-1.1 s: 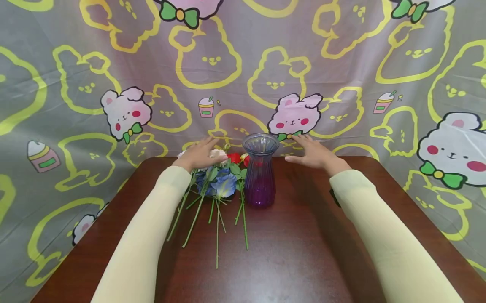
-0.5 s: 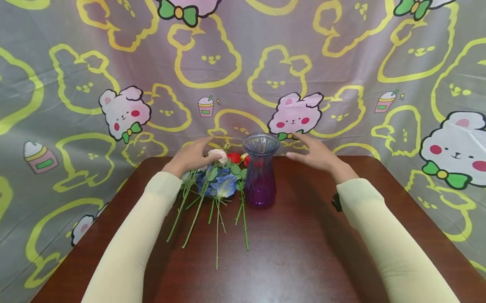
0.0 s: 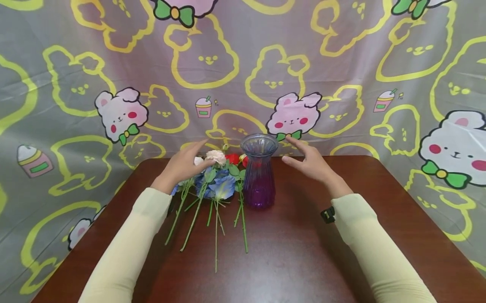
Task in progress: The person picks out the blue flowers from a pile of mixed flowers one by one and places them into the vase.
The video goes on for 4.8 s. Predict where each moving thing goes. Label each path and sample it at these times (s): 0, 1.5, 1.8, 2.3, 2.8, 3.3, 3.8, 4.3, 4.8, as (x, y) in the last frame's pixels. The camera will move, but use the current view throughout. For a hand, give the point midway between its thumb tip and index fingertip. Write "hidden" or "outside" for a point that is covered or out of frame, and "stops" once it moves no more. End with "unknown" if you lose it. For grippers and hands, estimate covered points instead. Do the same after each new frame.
white flower sprig: (188, 184) (188, 184) (188, 184) (188, 184) (190, 178) (191, 178) (190, 174) (188, 170) (185, 168)
left hand: (211, 151) (185, 182) (183, 187) (179, 211) (180, 215) (180, 214) (181, 211) (181, 206) (181, 201)
right hand: (284, 148) (261, 162) stops

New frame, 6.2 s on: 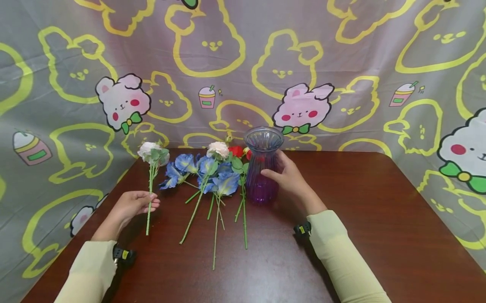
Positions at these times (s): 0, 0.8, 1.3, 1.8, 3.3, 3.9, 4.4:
white flower sprig: (152, 174) (145, 180) (142, 180) stops
left hand: (154, 197) (141, 210) (138, 211) (140, 208) (200, 203) stops

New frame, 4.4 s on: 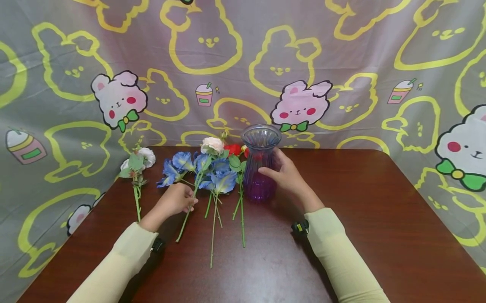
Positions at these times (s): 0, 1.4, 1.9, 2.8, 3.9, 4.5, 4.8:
pale pink flower sprig: (200, 171) (197, 159) (195, 157) (187, 150) (146, 156) (142, 165) (144, 167)
left hand: (194, 202) (189, 196) (189, 193) (184, 188) (150, 192) (143, 200) (143, 201)

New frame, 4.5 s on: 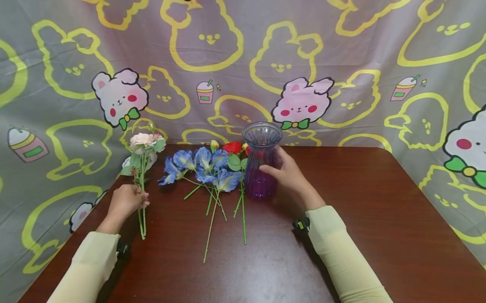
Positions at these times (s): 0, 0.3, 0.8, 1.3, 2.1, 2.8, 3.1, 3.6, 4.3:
pale pink flower sprig: (143, 163) (145, 165) (148, 169) stops
left hand: (144, 198) (144, 199) (145, 202) (146, 201) (162, 186) (207, 207) (210, 213) (211, 219) (213, 219)

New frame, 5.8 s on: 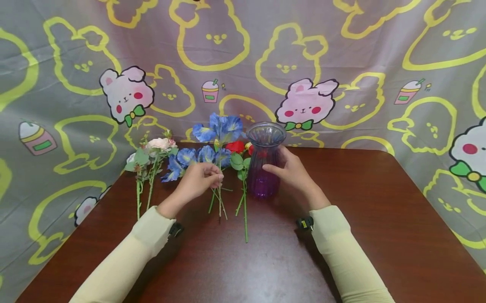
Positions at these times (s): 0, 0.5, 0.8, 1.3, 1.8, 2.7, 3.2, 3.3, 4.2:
blue iris stem: (220, 143) (225, 123) (234, 119) (256, 114) (268, 113) (281, 103) (283, 86) (283, 82) (270, 47)
left hand: (222, 177) (231, 163) (242, 157) (261, 156) (268, 156) (255, 159) (262, 156) stops
right hand: (266, 153) (280, 137) (278, 126) (262, 133) (263, 135) (276, 124) (282, 106) (282, 103) (268, 70)

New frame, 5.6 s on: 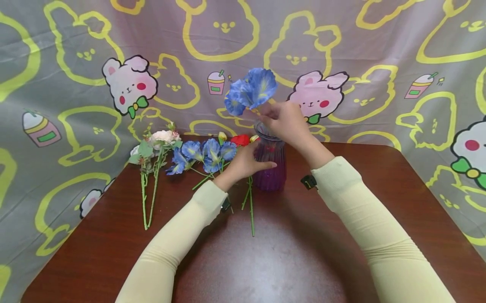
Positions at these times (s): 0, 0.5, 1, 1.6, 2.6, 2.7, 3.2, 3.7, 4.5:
blue iris stem: (254, 104) (258, 109) (258, 116) (258, 118) (265, 125) stops
right hand: (260, 118) (269, 127) (271, 131) (270, 125) (289, 116) (290, 116) (301, 116) (294, 131) (278, 141)

